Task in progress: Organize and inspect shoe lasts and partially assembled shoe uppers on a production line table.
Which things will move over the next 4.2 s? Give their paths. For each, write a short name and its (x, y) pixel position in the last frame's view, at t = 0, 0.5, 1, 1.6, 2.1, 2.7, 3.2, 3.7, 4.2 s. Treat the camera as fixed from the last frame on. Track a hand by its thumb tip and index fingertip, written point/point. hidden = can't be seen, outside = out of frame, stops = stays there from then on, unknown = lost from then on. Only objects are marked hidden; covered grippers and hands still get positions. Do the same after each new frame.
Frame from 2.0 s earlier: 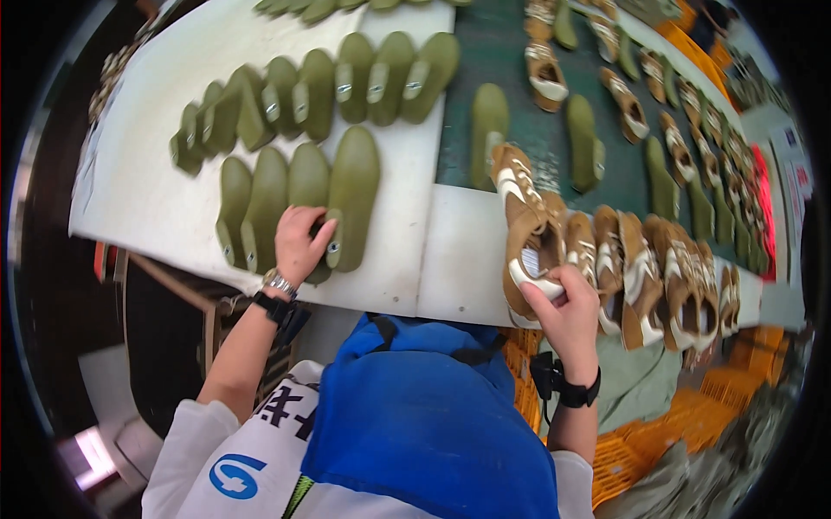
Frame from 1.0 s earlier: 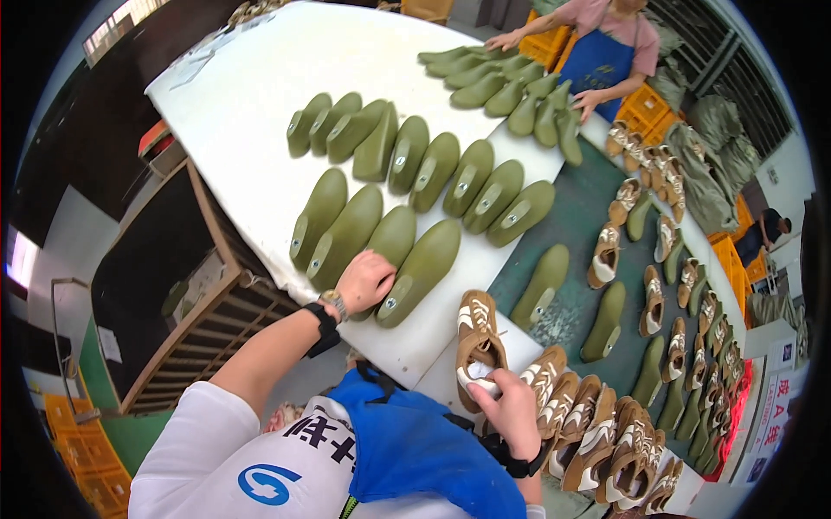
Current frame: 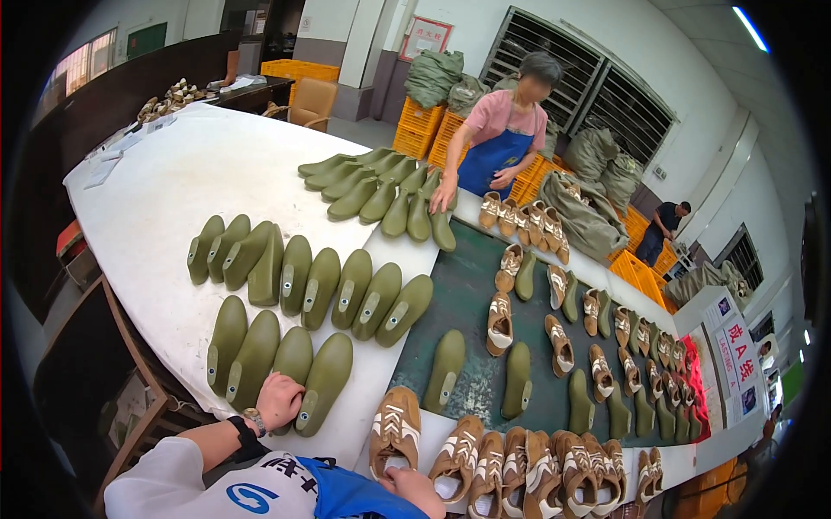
brown and white shoe upper: (395, 432) (395, 432) (396, 425) (450, 324) (454, 304) stops
green shoe last: (325, 381) (325, 381) (325, 381) (325, 381) (325, 381) (328, 378) (390, 403) (393, 404) (398, 405)
green shoe last: (290, 366) (290, 366) (290, 366) (290, 366) (290, 366) (292, 371) (354, 394) stops
green shoe last: (253, 358) (253, 358) (253, 358) (253, 358) (253, 358) (253, 358) (253, 358) (256, 359) (318, 387)
green shoe last: (226, 343) (226, 343) (226, 343) (226, 343) (226, 343) (226, 343) (226, 343) (226, 341) (286, 371)
left hand: (299, 395)/(301, 393) (298, 395)/(300, 394) (297, 395)/(299, 393) (296, 397)/(299, 393) (294, 402)/(297, 397) (294, 385)/(287, 366) (360, 400)/(351, 384) (230, 349)/(219, 328) (288, 388)/(280, 360)
right hand: (382, 482)/(393, 478) (379, 484)/(390, 477) (386, 467)/(395, 462) (442, 344)/(449, 338) (423, 340)/(425, 323) (301, 399)/(310, 378) (350, 413)/(364, 395) stops

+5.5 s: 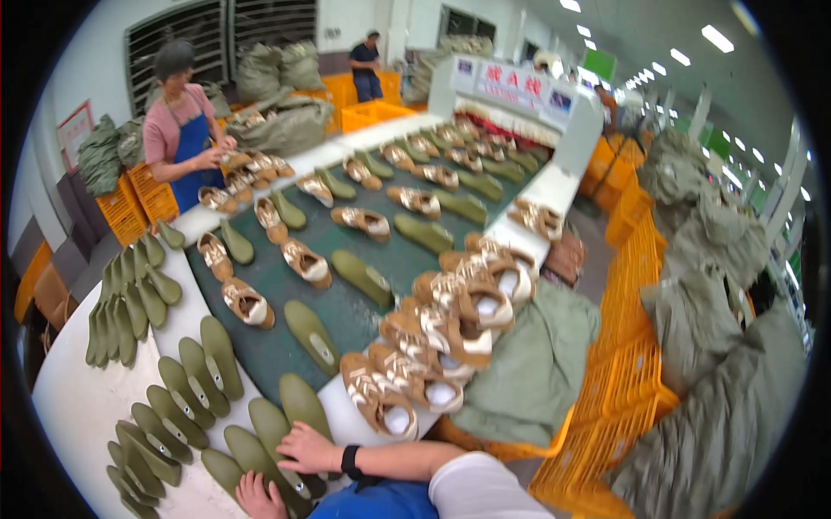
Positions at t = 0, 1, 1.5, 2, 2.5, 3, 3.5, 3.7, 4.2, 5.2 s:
right hand: (283, 465)/(283, 452) (293, 455)/(288, 450) stops

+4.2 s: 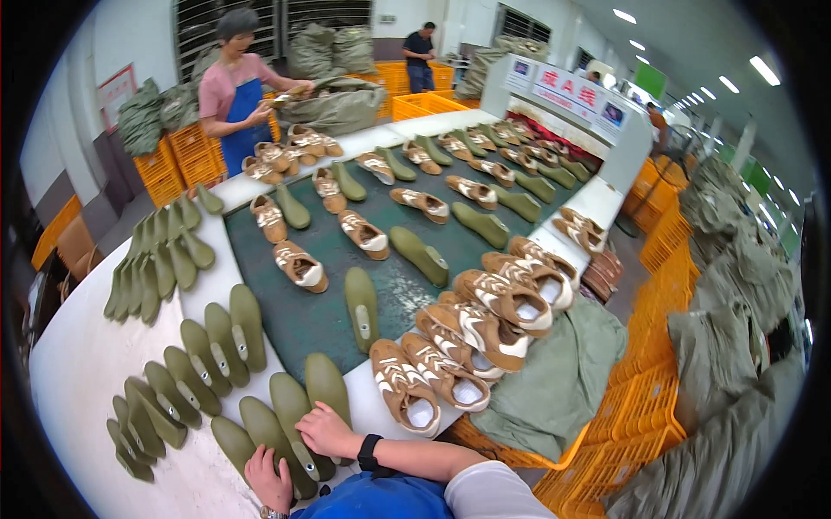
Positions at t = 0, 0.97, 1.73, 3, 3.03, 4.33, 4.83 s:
green shoe last: (327, 393) (327, 393) (327, 393) (327, 393) (327, 393) (302, 328) (305, 324)
green shoe last: (361, 308) (361, 308) (361, 308) (361, 308) (361, 308) (361, 308) (395, 294)
left hand: (284, 462)/(271, 452) (287, 461)/(275, 449) (296, 458)/(283, 448) (274, 464)/(257, 454) (277, 461)/(259, 451) (301, 467)/(276, 456) unknown
right hand: (306, 433)/(303, 429) (312, 430)/(308, 426) (318, 430)/(315, 425) (313, 442)/(299, 428) (316, 439)/(302, 426) (320, 353)/(310, 324) (400, 310)/(411, 304)

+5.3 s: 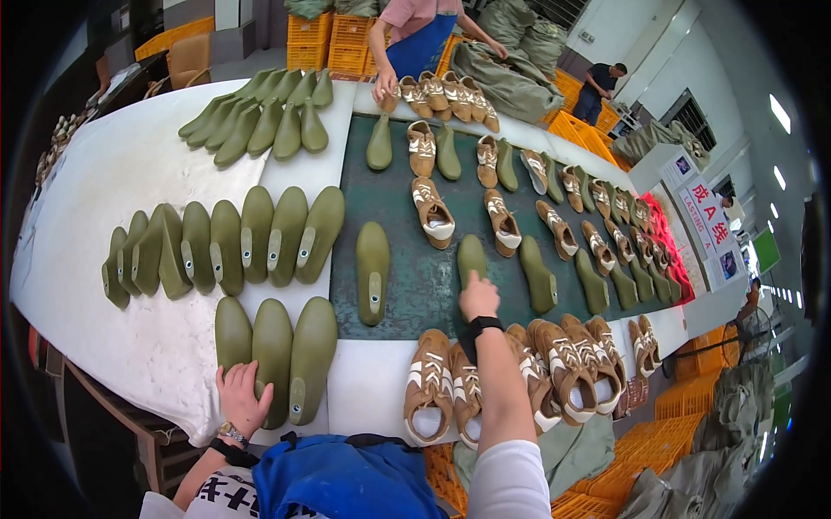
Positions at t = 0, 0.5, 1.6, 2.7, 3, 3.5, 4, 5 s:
green shoe last: (312, 358) (312, 358) (312, 358) (312, 358) (312, 358) (311, 350) (334, 351) (343, 356)
green shoe last: (271, 356) (271, 356) (271, 356) (271, 356) (271, 356) (271, 356) (295, 358) (303, 355)
green shoe last: (234, 341) (234, 341) (234, 341) (234, 341) (234, 341) (232, 340) (259, 347) (263, 337)
green shoe last: (473, 270) (494, 282) stops
brown and white shoe upper: (428, 385) (429, 372) (398, 351) (362, 207) (380, 200) stops
left hand: (269, 388)/(253, 365) (269, 382)/(255, 362) (275, 385)/(258, 363) (277, 396)/(261, 374) (278, 392)/(262, 369) (263, 372)/(243, 349) (276, 371)/(251, 345) (294, 386)/(285, 360)
right hand: (472, 287)/(473, 277) (391, 415)/(397, 405) (434, 388)/(427, 387) (362, 240)/(360, 232) (372, 243)/(366, 230) (291, 366)/(292, 337) (304, 365)/(312, 337) (603, 364)/(613, 357)

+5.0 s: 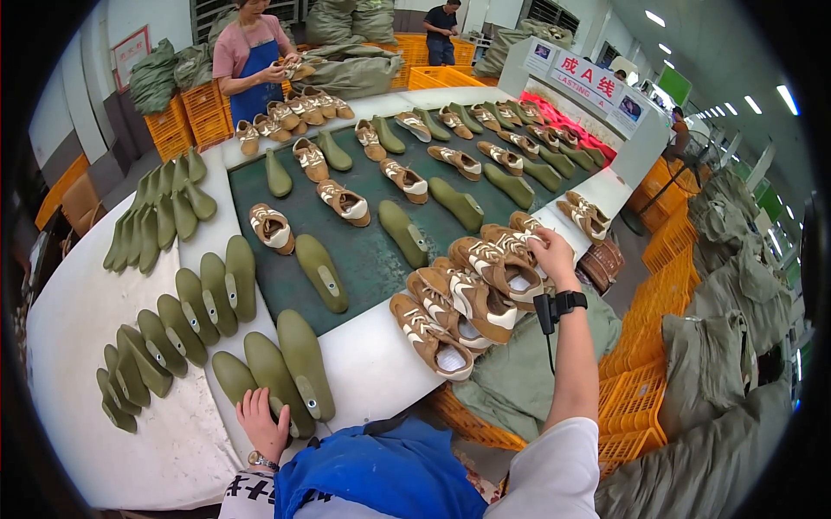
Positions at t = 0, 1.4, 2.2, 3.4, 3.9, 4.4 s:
brown and white shoe upper: (471, 300) (471, 300) (385, 343) (404, 340) stops
brown and white shoe upper: (496, 269) (475, 266) (468, 291) (468, 291) (483, 295) (485, 309)
left hand: (284, 410)/(264, 392) (288, 406)/(266, 388) (300, 405)/(278, 388) (286, 412)/(265, 392) stops
right hand: (529, 240)/(537, 230) (491, 281)/(495, 259) (421, 390)/(399, 355) (434, 317)/(439, 306) (493, 328)/(501, 296) (512, 322)/(526, 305)

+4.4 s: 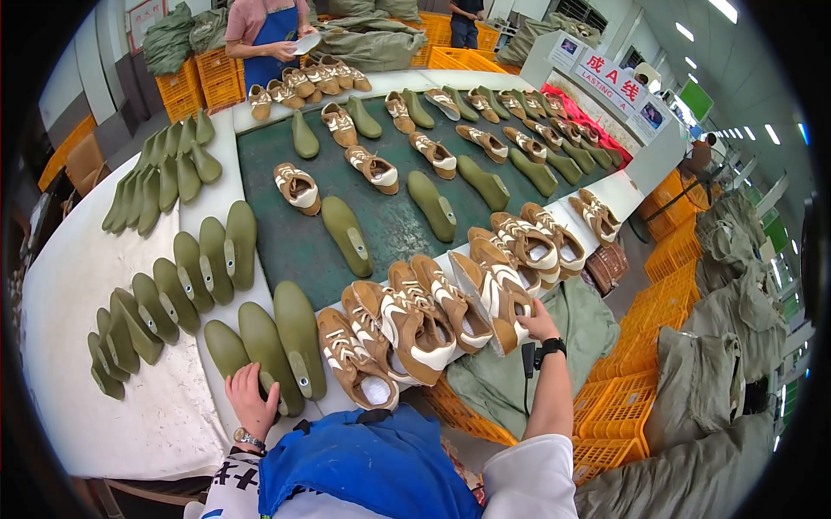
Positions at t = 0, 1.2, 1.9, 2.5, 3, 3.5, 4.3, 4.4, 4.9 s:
brown and white shoe upper: (526, 245) (520, 229) (504, 282) stops
brown and white shoe upper: (554, 236) (554, 236) (554, 236) (557, 228) (578, 194) (345, 349) stops
left hand: (274, 387)/(256, 367) (270, 393)/(252, 373) (272, 388)/(254, 367) (273, 393)/(252, 373) (282, 384)/(261, 366) (289, 390)/(268, 368) (187, 395)/(169, 386) (184, 424)/(167, 417) (162, 455)/(157, 460)
right hand: (516, 318)/(531, 301) (519, 249)/(521, 253) (517, 312)/(532, 301) (569, 265)/(568, 261) (585, 207)/(586, 204) (372, 386)/(369, 371) (316, 436)/(304, 421) (300, 434)/(289, 420) (299, 423)/(287, 407)

